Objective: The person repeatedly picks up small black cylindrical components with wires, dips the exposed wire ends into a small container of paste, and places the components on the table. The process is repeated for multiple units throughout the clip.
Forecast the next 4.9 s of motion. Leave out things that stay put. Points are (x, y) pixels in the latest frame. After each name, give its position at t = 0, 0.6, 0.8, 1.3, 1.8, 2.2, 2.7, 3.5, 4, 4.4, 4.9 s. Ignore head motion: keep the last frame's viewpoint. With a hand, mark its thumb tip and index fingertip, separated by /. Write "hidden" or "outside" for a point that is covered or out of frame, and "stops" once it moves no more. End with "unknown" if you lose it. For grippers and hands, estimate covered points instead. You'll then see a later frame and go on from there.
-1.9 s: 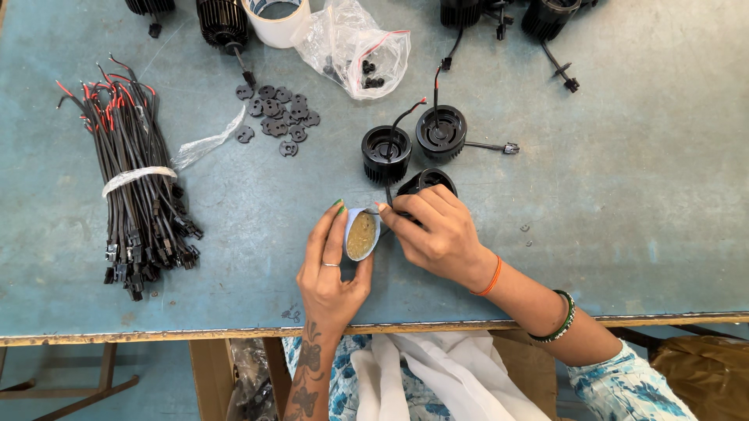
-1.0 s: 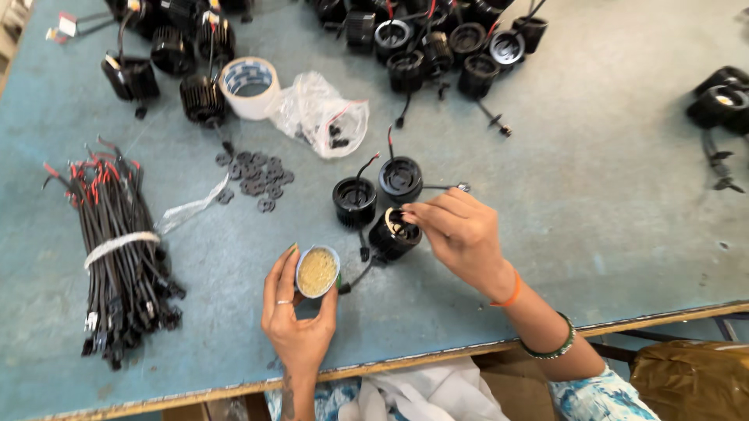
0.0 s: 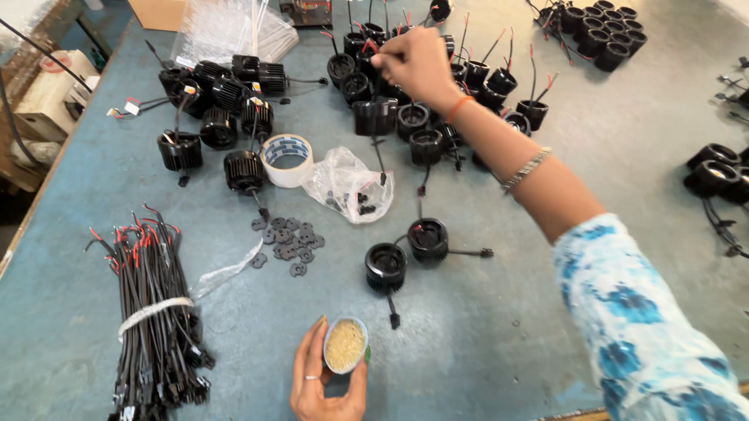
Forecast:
small blue cup of yellow paste: (345, 345) (348, 344) (348, 346) (353, 350) (358, 349) (419, 385) (421, 366) (418, 362) (427, 366) (412, 355) (406, 348)
black cylindrical component with wires: (376, 116) (348, 117) stops
black cylindrical component with wires: (427, 240) (427, 240) (427, 240) (428, 247) (436, 261) (452, 337) (447, 333) (442, 335) (445, 338) stops
left hand: (359, 356)/(324, 323) (361, 356)/(326, 321) (361, 357)/(325, 323) (367, 360)/(333, 327) (370, 363)/(341, 326) (421, 403)/(411, 353) (435, 386)/(413, 334) (432, 382)/(411, 332) (438, 387)/(420, 334) (427, 372)/(402, 328) (415, 357)/(392, 325)
right hand: (376, 54)/(379, 60) (403, 90)/(402, 80) (444, 172)/(436, 161) (429, 233)/(423, 216) (439, 248)/(431, 244) (436, 326)/(430, 322) (419, 328)/(415, 319) (420, 326)/(413, 322) (425, 330)/(421, 327) (426, 318)/(422, 316) (424, 335)/(423, 325)

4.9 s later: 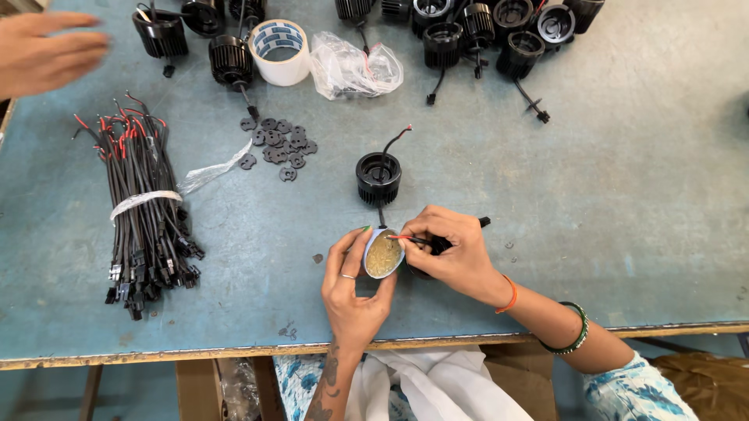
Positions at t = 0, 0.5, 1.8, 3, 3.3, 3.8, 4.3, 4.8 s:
small blue cup of yellow paste: (383, 254) (385, 254) (371, 254) (353, 252) (349, 253) (349, 250) (342, 253) (339, 256)
black cylindrical component with wires: (428, 255) (427, 254) hidden (467, 223) (477, 102) (394, 21) (392, 31) (392, 31)
left hand: (392, 264)/(370, 229) (394, 265)/(374, 230) (377, 261)/(357, 236) (366, 263)/(333, 230) (361, 264)/(328, 230) (362, 264)/(328, 228) (355, 265)/(320, 232) (357, 270)/(321, 236)
right hand: (403, 244)/(404, 234) (399, 244)/(401, 234) (400, 242)/(399, 234) (479, 185)/(482, 184) (485, 47)/(493, 45) outside (413, 119)/(406, 105) (397, 164)/(386, 159)

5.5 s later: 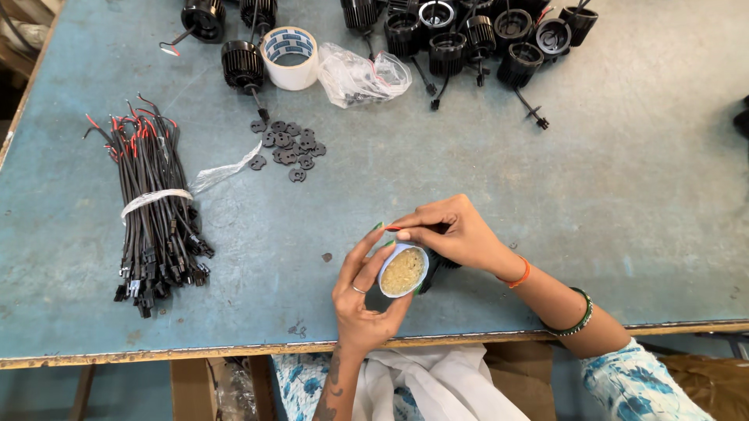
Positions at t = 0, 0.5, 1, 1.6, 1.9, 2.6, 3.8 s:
small blue cup of yellow paste: (403, 270) (407, 267) (384, 253) (392, 259) (385, 252) (385, 250) (377, 248)
black cylindrical component with wires: (438, 249) (444, 250) (442, 243) (442, 244) (443, 245) hidden (449, 229)
left hand: (408, 286)/(392, 246) (413, 283)/(397, 241) (398, 267)/(372, 226) (408, 274)/(385, 229) (398, 266)/(372, 226) (391, 259)/(369, 229) (389, 257)/(360, 226)
right hand: (402, 236)/(392, 226) (409, 223)/(399, 217) (416, 230)/(411, 223) (401, 243)/(400, 232) (409, 232)/(408, 222) (404, 227)/(398, 219) (415, 217)/(414, 211)

